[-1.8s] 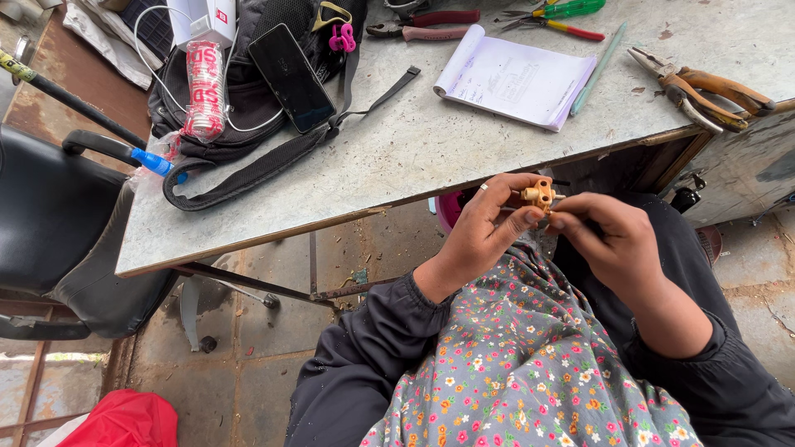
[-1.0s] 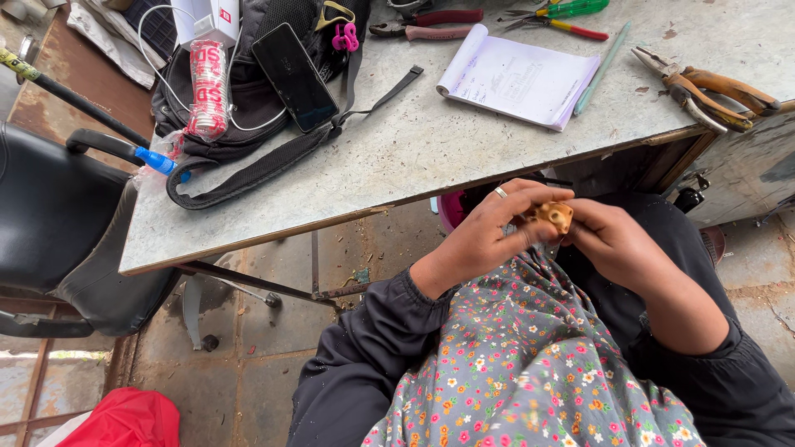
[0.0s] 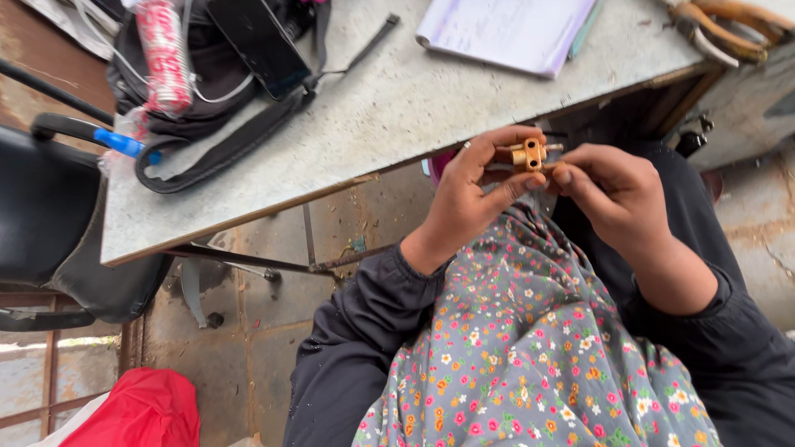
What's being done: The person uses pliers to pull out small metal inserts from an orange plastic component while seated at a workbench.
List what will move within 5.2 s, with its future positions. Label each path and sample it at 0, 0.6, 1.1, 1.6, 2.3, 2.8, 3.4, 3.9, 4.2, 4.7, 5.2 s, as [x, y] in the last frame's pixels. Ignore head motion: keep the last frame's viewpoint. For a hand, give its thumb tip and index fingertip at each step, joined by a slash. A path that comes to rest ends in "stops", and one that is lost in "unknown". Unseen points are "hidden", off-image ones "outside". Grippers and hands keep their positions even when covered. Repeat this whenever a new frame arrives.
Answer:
orange plastic plug body with metal pins: [529, 155] [547, 167] [545, 163] [541, 164] [542, 157] [559, 164] [555, 161] [559, 164] [557, 164] [565, 168] [551, 161]
left hand: [537, 180]/[532, 133] [543, 192]/[540, 142] [543, 190]/[536, 145] [542, 190]/[535, 145] [539, 183]/[539, 136] [555, 191]/[555, 140] [553, 189]/[555, 134] [556, 191]/[555, 142] [554, 192]/[554, 142] [562, 195]/[562, 149] [559, 185]/[542, 153]
right hand: [561, 173]/[555, 172] [568, 170]/[552, 168] [579, 166]/[560, 171] [571, 172]/[548, 180] [565, 177]/[551, 182] [581, 177]/[562, 182] [575, 183]/[567, 173] [579, 175]/[555, 175] [583, 172]/[554, 181] [581, 173]/[554, 182] [568, 182]/[572, 178]

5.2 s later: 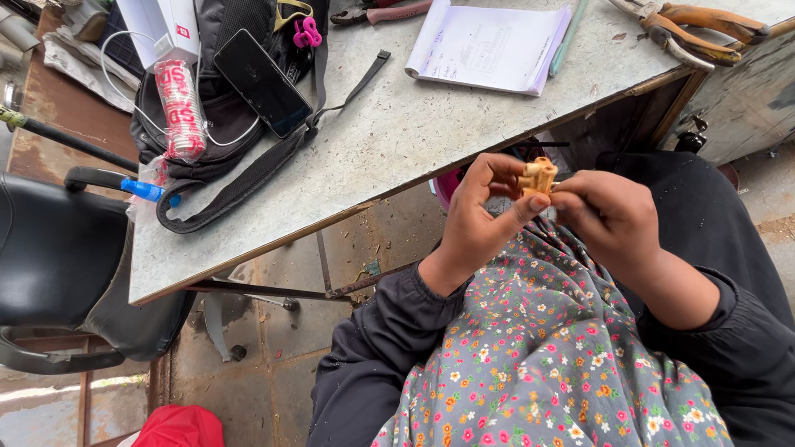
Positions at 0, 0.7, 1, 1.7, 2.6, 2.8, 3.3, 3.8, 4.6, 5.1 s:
orange plastic plug body with metal pins: [538, 178] [540, 215] [532, 196] [537, 199] [540, 202] [542, 204] [548, 210] [551, 232] [553, 232] [555, 227]
left hand: [547, 199]/[529, 171] [549, 251]/[567, 187] [551, 226]/[549, 176] [550, 224]/[549, 173] [555, 230]/[556, 179] [560, 234]/[561, 181] [562, 243]/[555, 180] [558, 260]/[567, 200] [542, 243]/[584, 186] [564, 252]/[575, 197]
right hand: [557, 195]/[562, 191] [563, 222]/[558, 240] [551, 213]/[559, 194] [556, 210]/[543, 204] [564, 201]/[541, 205] [565, 202]/[560, 195] [561, 213]/[557, 187] [563, 216]/[562, 200] [554, 228]/[566, 215] [576, 226]/[564, 200]

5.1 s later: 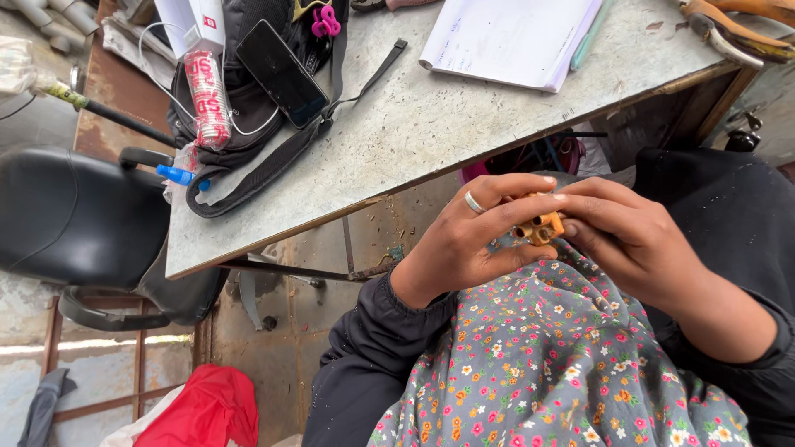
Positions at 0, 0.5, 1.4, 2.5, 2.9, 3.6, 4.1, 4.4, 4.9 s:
orange plastic plug body with metal pins: [542, 227] [570, 226] [650, 209] [541, 224] [593, 180] [640, 203] [605, 207] [593, 208] [591, 214]
left hand: [548, 254]/[558, 200] [571, 262]/[581, 209] [651, 259]/[678, 193] [538, 253]/[541, 206] [391, 176]/[353, 116] [587, 274]/[591, 193] [608, 247]/[624, 201] [600, 248]/[616, 193] [596, 249]/[613, 198]
right hand: [567, 225]/[555, 199] [611, 220]/[610, 221] outside [583, 215]/[587, 208] [589, 213]/[584, 211] [666, 215]/[647, 211] [638, 215]/[658, 212] [656, 212]/[640, 203] [652, 219]/[638, 198]

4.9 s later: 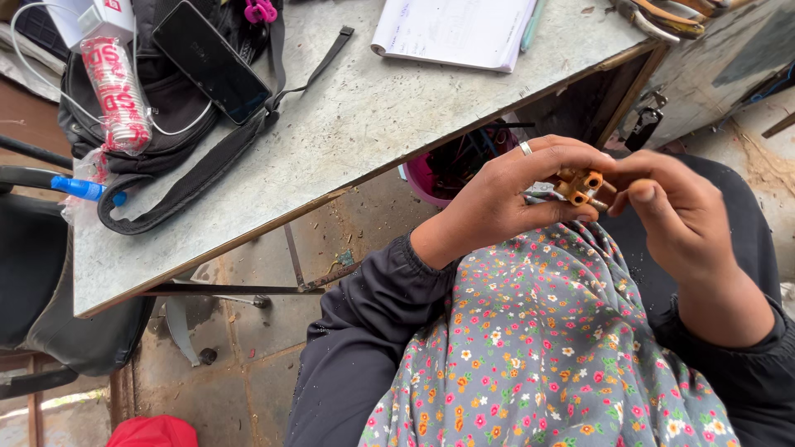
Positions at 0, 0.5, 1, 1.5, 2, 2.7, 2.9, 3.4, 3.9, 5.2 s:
orange plastic plug body with metal pins: [579, 186] [576, 189] [576, 181] [580, 180] [590, 195] [581, 170] [572, 184] [579, 190] [573, 192] [516, 192]
left hand: [591, 218]/[604, 166] [579, 218]/[604, 174] [589, 218]/[597, 161] [594, 209]/[589, 165] [591, 222]/[612, 180] [582, 197]/[592, 158] [581, 209]/[600, 165] [573, 207]/[600, 158] [568, 210]/[588, 161] [520, 213]/[524, 167]
right hand: [634, 186]/[617, 169] [611, 194]/[615, 175] [596, 190]/[604, 175] [601, 182]/[608, 167] [617, 202]/[617, 185] [607, 176]/[613, 165] [597, 182]/[602, 169] [597, 188]/[596, 165] [598, 197]/[594, 170] [545, 186]/[537, 176]

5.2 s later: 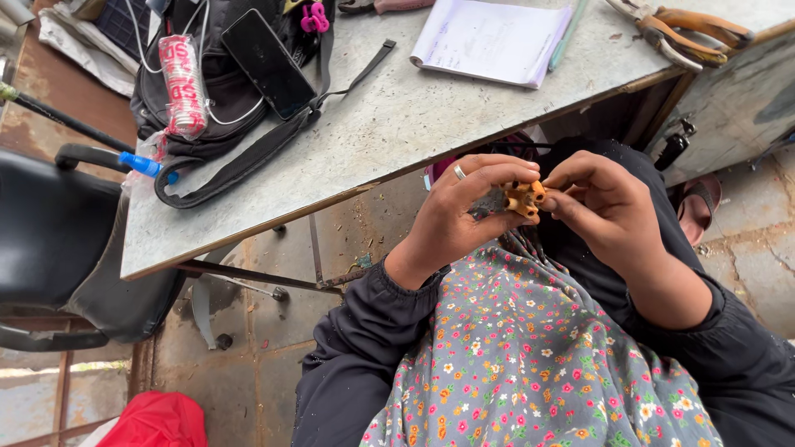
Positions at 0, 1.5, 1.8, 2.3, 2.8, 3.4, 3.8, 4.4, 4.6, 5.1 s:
orange plastic plug body with metal pins: [524, 199] [514, 194] [518, 192] [516, 182] [517, 178] [523, 173] [499, 184] [507, 180] [512, 172] [515, 172]
left hand: [526, 219]/[531, 174] [527, 209]/[527, 169] [526, 210]/[522, 169] [525, 200]/[523, 157] [529, 196]/[520, 157] [534, 198]/[537, 144] [488, 155]/[500, 185] [516, 175]/[526, 158] [515, 181]/[515, 155] [523, 191]/[522, 151]
right hand: [554, 196]/[547, 187] [541, 178]/[533, 173] [546, 183]/[546, 184] [541, 177]/[540, 166] [545, 180]/[550, 167] [549, 162]/[548, 161] [524, 191]/[526, 173] [532, 194]/[534, 176] [538, 181]/[538, 169] [540, 177]/[551, 167]

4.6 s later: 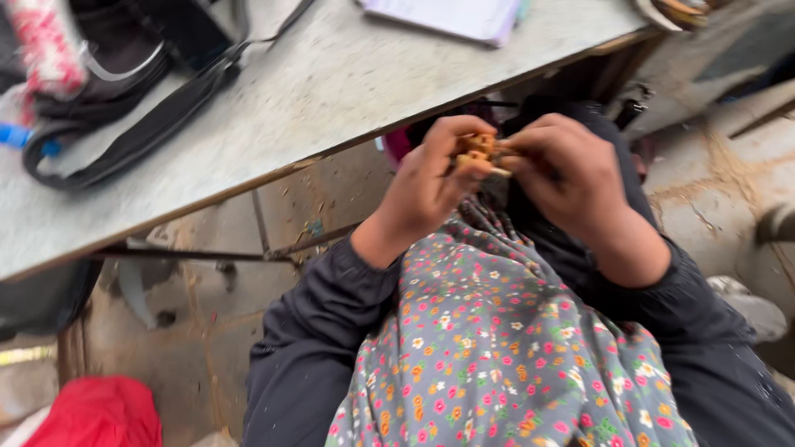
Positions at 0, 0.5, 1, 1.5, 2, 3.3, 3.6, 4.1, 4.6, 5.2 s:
orange plastic plug body with metal pins: [477, 150] [481, 151] [487, 153] [487, 153] [489, 154] [489, 153] [489, 151] [496, 156] [505, 167] [506, 167]
left hand: [481, 163]/[481, 131] [491, 175]/[490, 127] [493, 179]/[495, 125] [495, 186]/[493, 127] [497, 184]/[497, 128] [499, 180]/[492, 129] [500, 179]/[492, 131] [506, 186]/[499, 136] [515, 196]/[517, 146] [513, 196]/[519, 149]
right hand: [505, 162]/[506, 148] [508, 156]/[520, 146] [518, 155]/[531, 142] [519, 160]/[524, 146] [514, 156]/[532, 144] [511, 159]/[521, 143] [515, 155]/[523, 143] [522, 154]/[531, 157] [538, 145]/[542, 171] [547, 138]/[535, 162]

